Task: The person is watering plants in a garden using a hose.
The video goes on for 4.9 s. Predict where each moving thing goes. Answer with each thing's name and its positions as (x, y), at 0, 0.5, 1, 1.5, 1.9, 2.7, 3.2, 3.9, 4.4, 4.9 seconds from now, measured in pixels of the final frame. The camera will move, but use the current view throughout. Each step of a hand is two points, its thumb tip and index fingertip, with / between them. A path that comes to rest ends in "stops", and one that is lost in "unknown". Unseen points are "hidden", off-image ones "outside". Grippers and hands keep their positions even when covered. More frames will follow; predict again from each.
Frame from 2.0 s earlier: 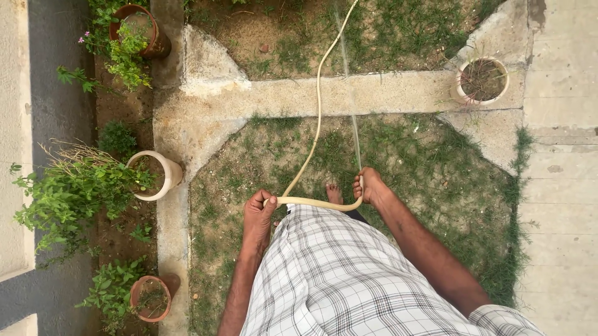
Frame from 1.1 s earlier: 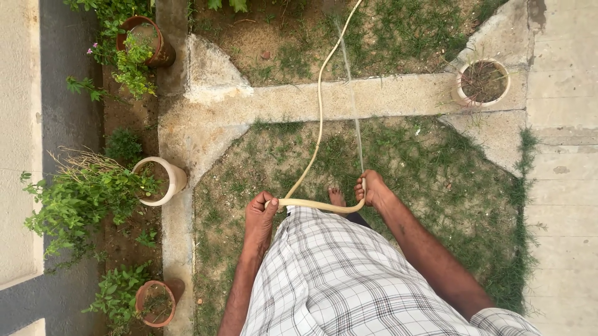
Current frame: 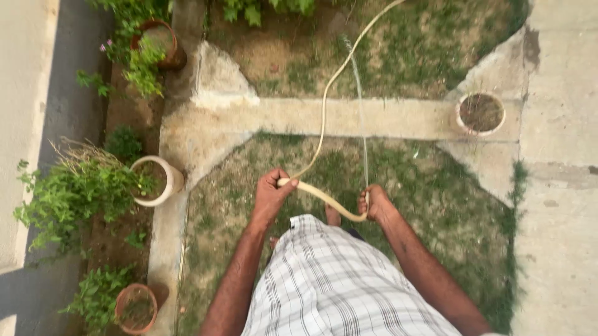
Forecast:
right hand: (365, 189)/(366, 194) (366, 185)/(366, 190) (364, 180)/(365, 185) (373, 171)/(371, 177) (376, 167)/(374, 172) stops

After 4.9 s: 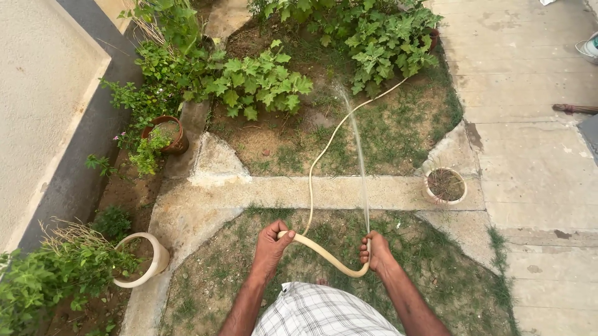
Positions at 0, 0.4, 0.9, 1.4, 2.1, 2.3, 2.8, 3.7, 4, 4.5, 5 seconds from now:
cream garden hose: (324, 253) (325, 253) (324, 253) (324, 255) (322, 257) (321, 257) (314, 255) (281, 251) (268, 259) (224, 296) (195, 316)
left hand: (295, 232)/(288, 238) (294, 231)/(288, 238) (295, 233)/(287, 239) (295, 233)/(288, 239) (293, 234)/(285, 241) (291, 234)/(284, 241) (286, 233)/(278, 241) (236, 241)/(234, 252) (222, 259)/(221, 269) (166, 311)/(168, 319) outside
right hand: (367, 235)/(365, 241) (368, 237)/(366, 241) (362, 243)/(361, 248) (361, 246)/(360, 251) (357, 245)/(357, 250) (357, 244)/(356, 249) (347, 248)/(347, 253) (309, 227)/(311, 232) (294, 229)/(297, 232) (255, 250)/(257, 255) (234, 261)/(235, 265)

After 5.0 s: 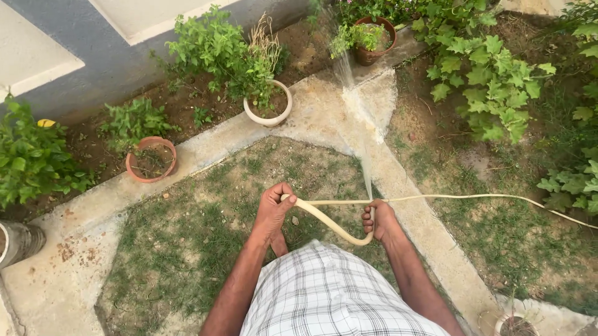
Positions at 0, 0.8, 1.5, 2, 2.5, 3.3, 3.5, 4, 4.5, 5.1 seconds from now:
cream garden hose: (328, 221) (333, 214) (351, 197) (351, 199) (348, 208) (351, 212) stops
left hand: (297, 197)/(291, 202) (305, 187)/(300, 194) (326, 171)/(321, 179) (320, 175)/(315, 182) (311, 192)/(311, 201) (316, 196)/(315, 204) (317, 197)/(316, 204) (319, 197)/(319, 205) stops
right hand: (370, 205)/(369, 210) (362, 204)/(363, 209) (374, 189)/(374, 194) (375, 183)/(377, 189) (369, 189)/(371, 194) (369, 194)/(372, 199) (371, 189)/(374, 194) (377, 184)/(379, 189) (371, 194)/(374, 199) (375, 197)/(378, 200)

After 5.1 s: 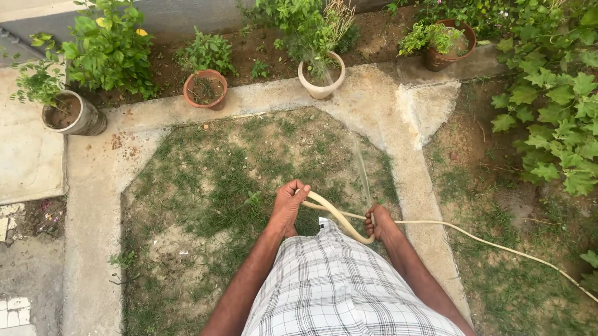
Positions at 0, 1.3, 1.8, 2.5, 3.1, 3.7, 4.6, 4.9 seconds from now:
left hand: (308, 188)/(305, 194) (309, 185)/(305, 192) (306, 186)/(303, 193) (304, 185)/(303, 192) (296, 185)/(295, 192) stops
right hand: (369, 210)/(370, 215) (371, 204)/(370, 210) (367, 203)/(366, 209) (373, 196)/(373, 201) (380, 182)/(378, 188) (363, 196)/(363, 202) (356, 200)/(357, 206) (355, 200)/(356, 207)

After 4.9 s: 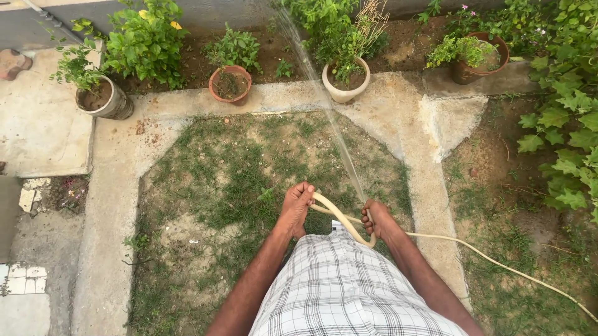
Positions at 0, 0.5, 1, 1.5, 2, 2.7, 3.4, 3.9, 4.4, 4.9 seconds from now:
right hand: (365, 206)/(366, 213) (366, 203)/(365, 209) (368, 213)/(369, 219) (369, 217)/(369, 222) (369, 219)/(370, 225) (373, 214)/(374, 219) (383, 210)/(382, 215) (383, 205)/(382, 211) (376, 206)/(375, 211) (374, 212)/(374, 217)

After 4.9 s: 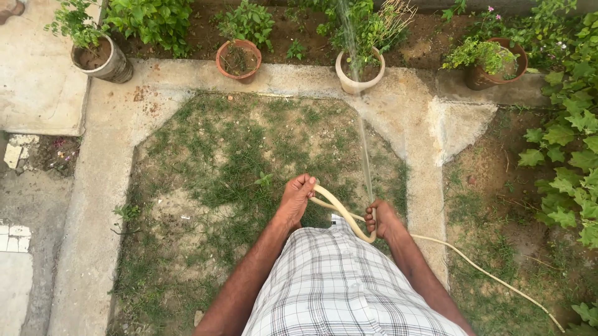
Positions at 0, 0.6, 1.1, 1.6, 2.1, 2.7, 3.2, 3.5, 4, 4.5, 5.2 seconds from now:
cream garden hose: (343, 211) (342, 212) (343, 211) (343, 212) (345, 213) (343, 211) (344, 213) (343, 213) (342, 208) (335, 204) (331, 201)
left hand: (312, 178)/(310, 188) (312, 182)/(311, 191) (313, 182)/(309, 192) (313, 183)/(311, 192) (314, 183)/(311, 193) (314, 183)/(311, 191) (313, 183)/(310, 192) (312, 184)/(308, 194) (311, 180)/(308, 189) (300, 175)/(299, 184) (294, 175)/(294, 184)
right hand: (371, 205)/(370, 210) (365, 207)/(366, 213) (365, 209)/(367, 216) (367, 212)/(368, 218) (368, 213)/(369, 219) (368, 211)/(368, 218) (367, 214)/(369, 220) (368, 213)/(368, 220) (371, 211)/(372, 216) (364, 195)/(366, 201) (361, 192)/(363, 198)

